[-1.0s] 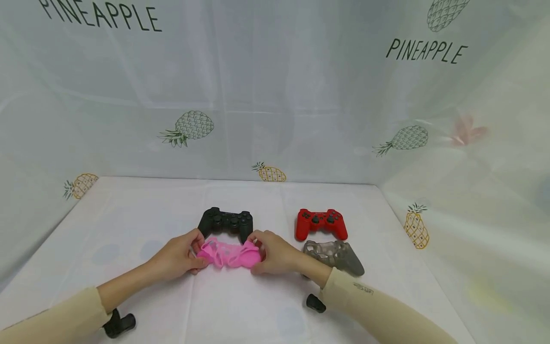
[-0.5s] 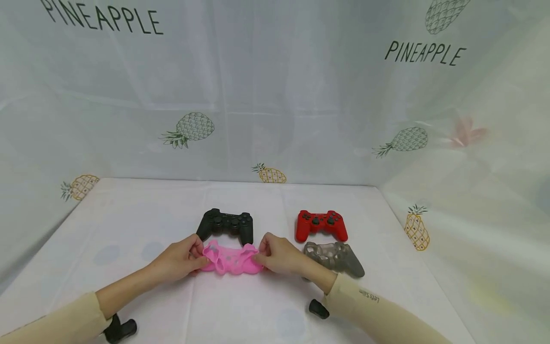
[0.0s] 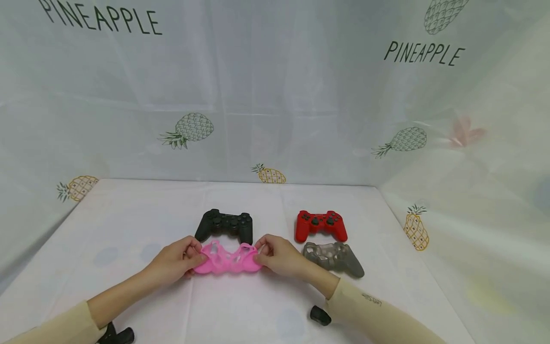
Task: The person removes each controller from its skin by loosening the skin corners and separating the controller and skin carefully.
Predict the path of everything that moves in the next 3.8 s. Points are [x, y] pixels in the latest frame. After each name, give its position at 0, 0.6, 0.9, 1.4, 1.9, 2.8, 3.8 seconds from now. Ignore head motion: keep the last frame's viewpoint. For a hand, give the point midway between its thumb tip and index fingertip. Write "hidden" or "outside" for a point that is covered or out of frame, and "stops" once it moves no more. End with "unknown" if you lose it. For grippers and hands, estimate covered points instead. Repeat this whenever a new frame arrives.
pink silicone controller skin: [227, 261] [225, 262] [223, 265] [214, 264] [210, 267] [205, 273] [206, 273]
left hand: [202, 261] [199, 265] [197, 264] [185, 265] [184, 268] [178, 270] [195, 233]
right hand: [255, 258] [253, 261] [249, 261] [241, 262] [238, 264] [237, 279] [244, 232]

